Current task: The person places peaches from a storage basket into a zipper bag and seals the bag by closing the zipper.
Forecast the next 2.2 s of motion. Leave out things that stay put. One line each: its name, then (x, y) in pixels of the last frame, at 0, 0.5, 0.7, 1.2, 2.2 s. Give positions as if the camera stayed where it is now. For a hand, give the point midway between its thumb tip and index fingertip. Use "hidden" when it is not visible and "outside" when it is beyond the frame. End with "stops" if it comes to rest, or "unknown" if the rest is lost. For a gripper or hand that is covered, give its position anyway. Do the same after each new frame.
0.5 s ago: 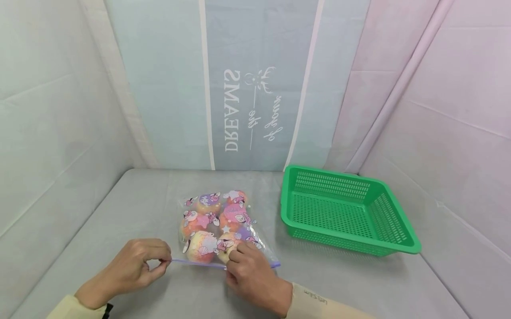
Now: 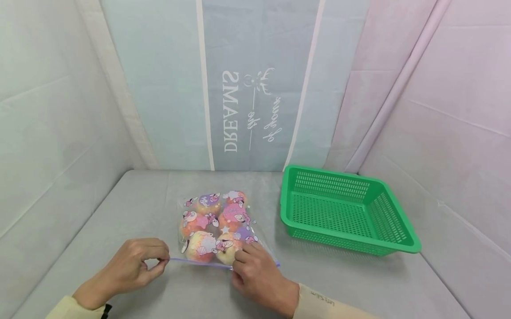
right hand: (241, 277) (246, 276) (249, 277) (258, 277) (278, 273)

